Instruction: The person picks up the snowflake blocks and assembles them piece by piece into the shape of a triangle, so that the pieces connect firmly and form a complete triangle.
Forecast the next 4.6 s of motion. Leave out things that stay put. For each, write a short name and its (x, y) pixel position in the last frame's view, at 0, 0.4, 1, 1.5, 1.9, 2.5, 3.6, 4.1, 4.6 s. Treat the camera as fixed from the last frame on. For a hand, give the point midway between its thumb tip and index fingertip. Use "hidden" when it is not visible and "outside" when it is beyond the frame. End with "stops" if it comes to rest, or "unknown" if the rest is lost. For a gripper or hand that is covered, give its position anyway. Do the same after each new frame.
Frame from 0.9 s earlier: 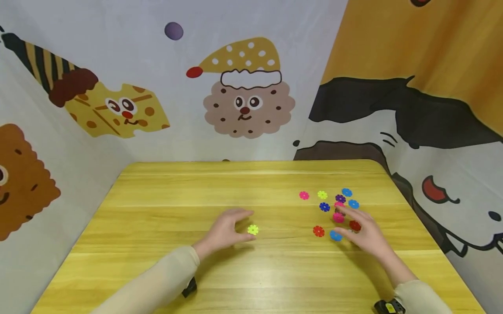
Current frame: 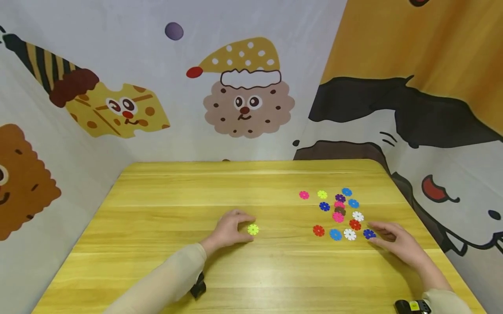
yellow snowflake block: (253, 229) (253, 230) (252, 228) (256, 216) (260, 213) (265, 212) (264, 211) stops
dark blue snowflake block: (369, 234) (369, 234) (372, 231) (328, 218) (288, 213) (276, 211) (272, 210) stops
left hand: (256, 230) (256, 231) (255, 231) (258, 217) (262, 215) (267, 214) (265, 213) stops
right hand: (372, 232) (371, 234) (373, 230) (330, 218) (292, 214) (279, 213) stops

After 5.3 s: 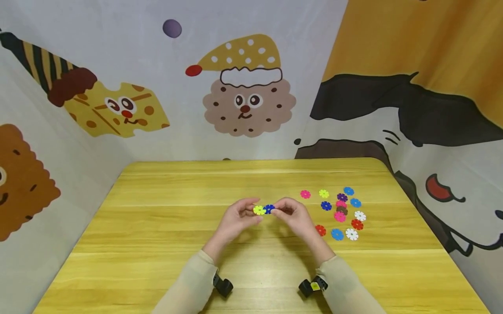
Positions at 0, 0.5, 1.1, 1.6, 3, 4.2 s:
red snowflake block: (321, 230) (321, 230) (321, 230) (320, 230) (278, 215) (279, 214)
left hand: (262, 210) (268, 213) (265, 212) (264, 212) (271, 216) (271, 215)
right hand: (274, 211) (272, 213) (314, 221) (320, 231) (279, 213) (281, 212)

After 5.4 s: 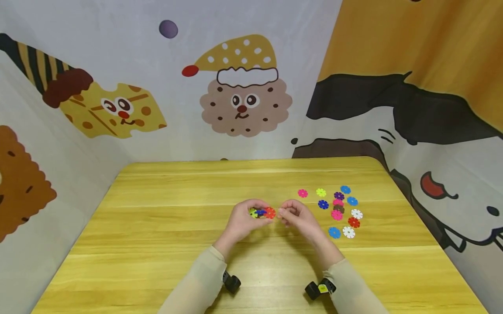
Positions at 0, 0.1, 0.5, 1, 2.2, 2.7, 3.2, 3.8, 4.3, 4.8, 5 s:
yellow snowflake block: (254, 213) (253, 212) (251, 212) (249, 212) stops
dark blue snowflake block: (261, 213) (260, 212) (259, 212) (256, 212) stops
light blue snowflake block: (335, 232) (335, 232) (335, 232) (333, 231) (334, 230) (319, 225) (287, 214) (274, 212) stops
left hand: (272, 215) (271, 215) (269, 215) (266, 215) (261, 213) (264, 215) (267, 216) (267, 215) (266, 217) (267, 214) (266, 212)
right hand: (282, 211) (290, 213) (331, 222) (335, 230) (336, 233) (320, 226) (289, 217) (278, 215) (277, 218) (277, 215) (282, 212)

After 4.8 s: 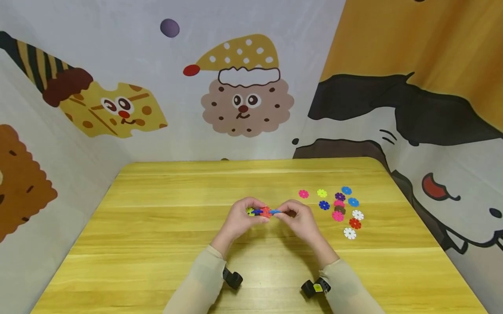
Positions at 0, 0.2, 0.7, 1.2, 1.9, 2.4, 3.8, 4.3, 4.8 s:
dark blue snowflake block: (258, 212) (255, 211) (251, 210) (248, 209) (249, 210) (249, 211) (249, 211) (253, 213) (255, 215)
white snowflake block: (358, 215) (358, 215) (358, 215) (358, 215) (357, 214) (359, 215) (292, 215) (281, 214) (282, 218)
right hand: (278, 216) (283, 213) (336, 220) (363, 220) (360, 214) (361, 215) (295, 212) (284, 211) (284, 213)

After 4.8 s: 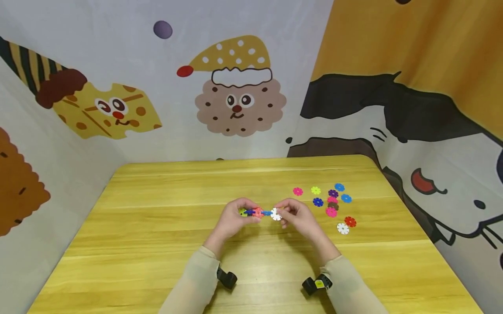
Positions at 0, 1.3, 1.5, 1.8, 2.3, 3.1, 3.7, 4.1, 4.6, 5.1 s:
yellow snowflake block: (244, 212) (244, 204) (251, 192) (252, 186) (257, 185) (256, 181) (254, 180) stops
dark blue snowflake block: (250, 213) (251, 205) (257, 196) (257, 190) (258, 189) (257, 186) (255, 184) stops
red snowflake block: (258, 213) (258, 210) (263, 201) (261, 197) (260, 198) (257, 193) (255, 191) stops
light blue snowflake block: (267, 213) (265, 215) (268, 207) (265, 203) (262, 205) (257, 200) (255, 199) stops
white snowflake block: (276, 214) (272, 220) (274, 213) (269, 210) (262, 213) (258, 209) (255, 207) stops
left hand: (261, 214) (255, 206) (251, 202) (263, 211) (264, 215) (258, 212) (255, 209) stops
right hand: (278, 210) (274, 217) (277, 211) (274, 209) (267, 211) (286, 211) (347, 216) (353, 220) (353, 221) (352, 213)

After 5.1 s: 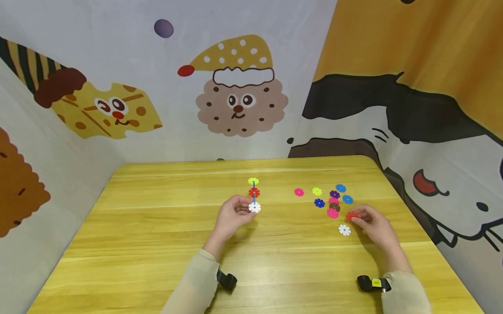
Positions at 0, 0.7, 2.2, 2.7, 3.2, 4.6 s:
red snowflake block: (353, 215) (288, 211) (272, 209) (270, 207) stops
right hand: (354, 214) (293, 211) (285, 209) (321, 217) (342, 222) (347, 232)

